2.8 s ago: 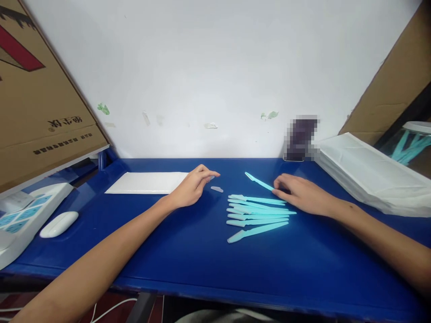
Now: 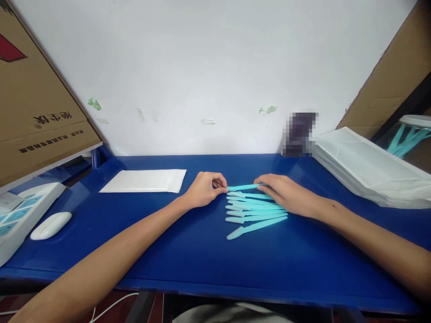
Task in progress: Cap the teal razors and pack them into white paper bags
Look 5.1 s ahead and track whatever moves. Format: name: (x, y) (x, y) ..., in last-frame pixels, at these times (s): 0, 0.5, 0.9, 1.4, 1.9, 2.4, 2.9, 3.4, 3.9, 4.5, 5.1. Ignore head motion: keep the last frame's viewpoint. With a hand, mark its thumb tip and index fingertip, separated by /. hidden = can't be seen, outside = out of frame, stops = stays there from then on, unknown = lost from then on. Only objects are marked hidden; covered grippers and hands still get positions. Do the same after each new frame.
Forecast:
teal razor: (243, 188) (245, 186) (244, 183) (245, 181) (249, 189) (254, 191) (253, 193) hidden hidden hidden hidden
clear plastic razor cap: (224, 189) (227, 189) (227, 181) (230, 181) (235, 190) (238, 184) (238, 186) hidden hidden hidden hidden
bunch of teal razors: (255, 213) (255, 213) (255, 213) (255, 213) (255, 213) (255, 213) (255, 208) (247, 200) (257, 189) (247, 205) (249, 191)
white padded bag: (145, 181) (145, 181) (145, 181) (145, 181) (145, 181) (145, 181) (152, 178) (182, 163) (187, 199) (190, 199) (194, 196)
left hand: (228, 190)/(226, 190) (230, 190)/(229, 191) (229, 183)/(231, 182) (231, 180)/(229, 189) (235, 193)/(239, 187) (195, 166)/(188, 172) (172, 193)/(173, 168) (204, 178)/(193, 158) (218, 224)/(229, 191) (214, 224)/(217, 195) (222, 188)/(223, 188)
right hand: (259, 187)/(254, 188) (259, 188)/(255, 189) (259, 181)/(256, 189) (261, 182)/(258, 192) (263, 192)/(260, 194) (268, 188)/(267, 191) (265, 229)/(252, 193) (259, 205)/(254, 199) (265, 195)/(264, 192) (254, 204)/(255, 203) (264, 184)/(260, 186)

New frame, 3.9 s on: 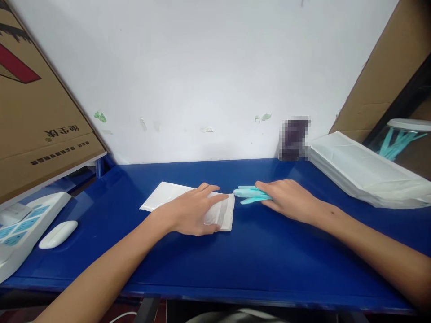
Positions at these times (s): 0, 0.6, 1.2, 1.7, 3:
bunch of teal razors: (255, 194) (247, 210) (248, 196) (248, 192) hidden
white padded bag: (189, 205) (192, 205) (195, 202) (191, 203) (248, 166)
left hand: (219, 229)/(229, 196) (215, 229)/(217, 201) (222, 193)/(223, 194) (219, 185)/(220, 192) (236, 128)/(244, 139)
right hand: (263, 199)/(262, 197) (253, 209)/(254, 207) (262, 189)/(259, 191) (267, 183)/(259, 186) (283, 61)/(280, 69)

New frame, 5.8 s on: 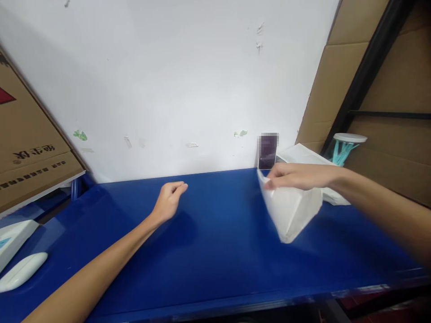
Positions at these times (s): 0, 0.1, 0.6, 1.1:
white padded bag: (291, 206) (272, 209) (222, 263) (209, 260)
left hand: (187, 184)/(175, 194) (177, 178)/(166, 189) (179, 180)/(171, 194) (199, 292)/(212, 237)
right hand: (265, 189)/(288, 186) (245, 190)/(267, 188) (225, 193)/(233, 200) (239, 195)/(246, 197)

